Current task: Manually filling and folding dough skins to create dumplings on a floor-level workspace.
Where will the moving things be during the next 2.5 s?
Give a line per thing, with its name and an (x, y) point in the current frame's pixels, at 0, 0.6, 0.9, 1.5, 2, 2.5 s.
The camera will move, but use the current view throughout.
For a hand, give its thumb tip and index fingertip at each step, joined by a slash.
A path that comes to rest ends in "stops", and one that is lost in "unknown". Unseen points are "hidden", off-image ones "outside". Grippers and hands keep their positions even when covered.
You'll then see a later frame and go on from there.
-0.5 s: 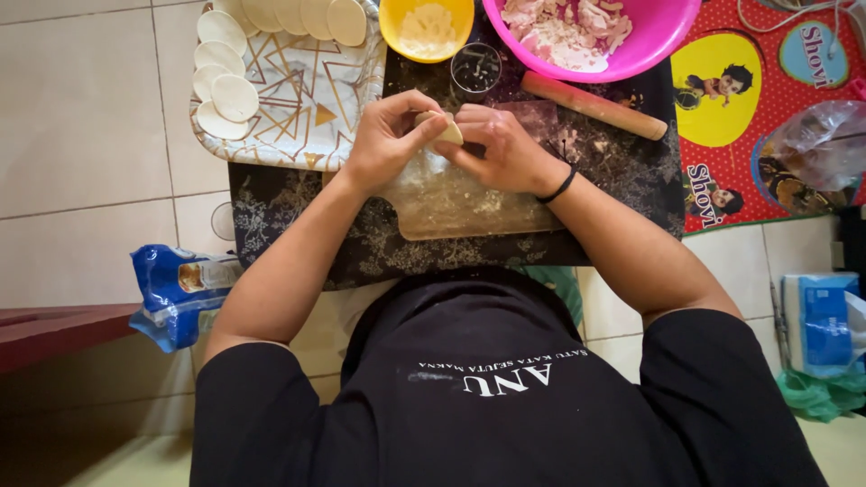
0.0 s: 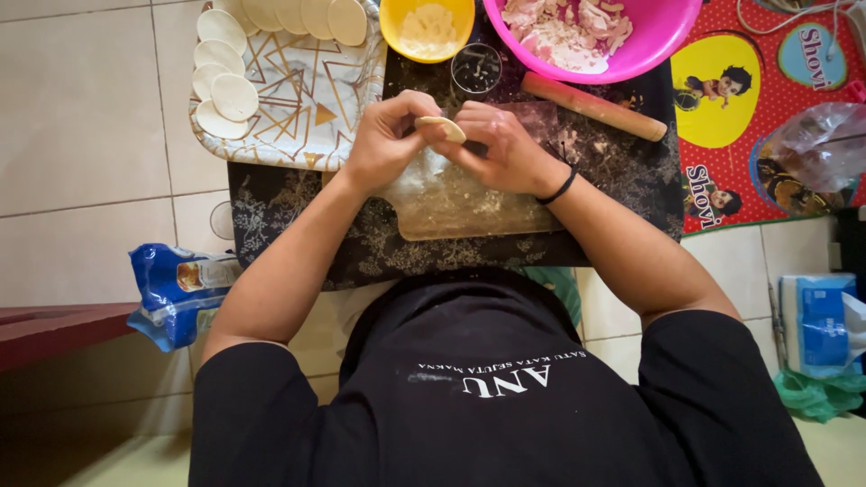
left hand: (446, 135)/(442, 128) (450, 140)/(450, 111) (448, 136)/(448, 111) (449, 135)/(449, 103) (451, 139)/(451, 104) (450, 139)/(451, 117)

